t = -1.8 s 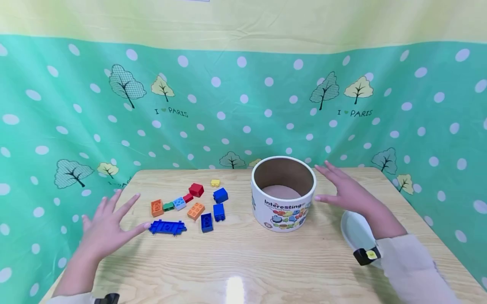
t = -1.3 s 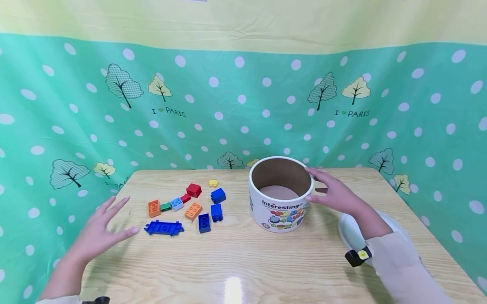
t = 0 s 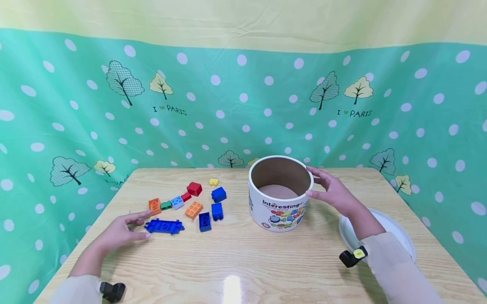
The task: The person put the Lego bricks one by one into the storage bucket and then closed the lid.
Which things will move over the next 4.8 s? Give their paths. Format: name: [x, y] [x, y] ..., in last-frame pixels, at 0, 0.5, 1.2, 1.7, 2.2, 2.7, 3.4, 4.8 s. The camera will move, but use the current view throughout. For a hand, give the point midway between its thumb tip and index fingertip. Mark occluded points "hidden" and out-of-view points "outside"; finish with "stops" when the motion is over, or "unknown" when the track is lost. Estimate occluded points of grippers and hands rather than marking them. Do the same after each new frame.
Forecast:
long blue Lego chassis plate: [164, 226] [165, 228] [168, 227] [170, 222] [186, 209] [197, 191] [217, 173] [257, 161]
left hand: [147, 224] [146, 230] [147, 229] [149, 223] [164, 209] [178, 192] [196, 173] [241, 155]

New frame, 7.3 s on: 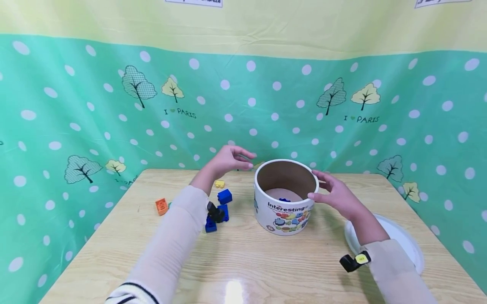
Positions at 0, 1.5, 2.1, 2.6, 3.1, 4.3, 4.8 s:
left hand: [251, 163] [211, 190] [202, 205] [202, 216] [204, 222] stops

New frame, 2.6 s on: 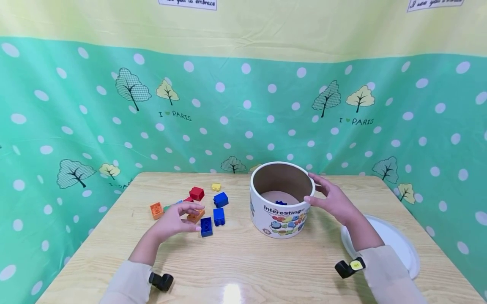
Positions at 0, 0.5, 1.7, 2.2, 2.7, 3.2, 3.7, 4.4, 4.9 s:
blue Lego brick: [206, 226] [206, 226] [207, 226] [207, 224] [208, 216] [213, 207] [224, 198] [243, 180] [256, 170]
left hand: [197, 220] [200, 225] [204, 229] [204, 226] [204, 218] [210, 209] [221, 199] [240, 182] [253, 171]

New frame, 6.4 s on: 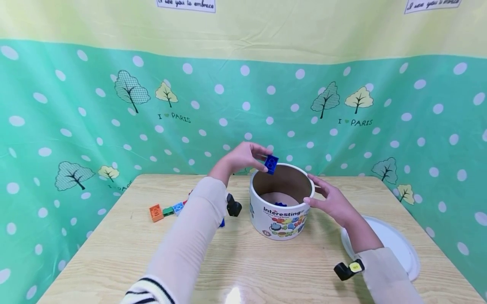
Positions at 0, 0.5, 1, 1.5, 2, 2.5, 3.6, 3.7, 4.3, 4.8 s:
blue Lego brick: [271, 164] [272, 170] [284, 198] stops
left hand: [267, 162] [268, 167] [269, 168] [262, 167] [252, 171] [240, 179] [221, 202] [219, 204] [215, 216] [217, 220]

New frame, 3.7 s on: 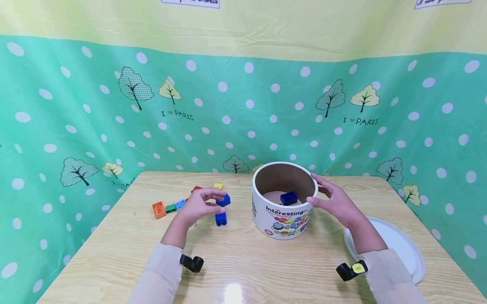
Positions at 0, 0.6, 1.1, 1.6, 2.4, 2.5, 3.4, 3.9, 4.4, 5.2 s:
blue Lego brick: [221, 219] [221, 219] [221, 215] [224, 213] [242, 194] [244, 191] [261, 163] [272, 158] [274, 158] [277, 156]
left hand: [222, 203] [218, 214] [219, 219] [222, 215] [238, 195] [240, 191] [257, 163] [269, 157] [272, 157] [277, 154]

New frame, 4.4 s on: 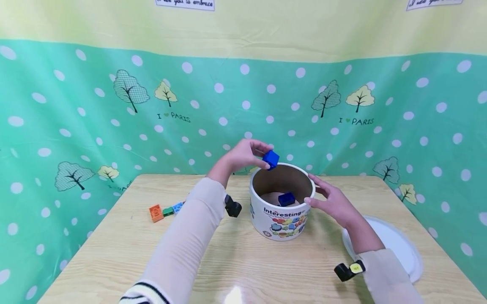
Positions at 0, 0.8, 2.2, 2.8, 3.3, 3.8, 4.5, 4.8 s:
blue Lego brick: [271, 159] [274, 157] [274, 203] stops
left hand: [269, 158] [274, 155] [242, 169] [222, 183] [216, 193] [217, 197] stops

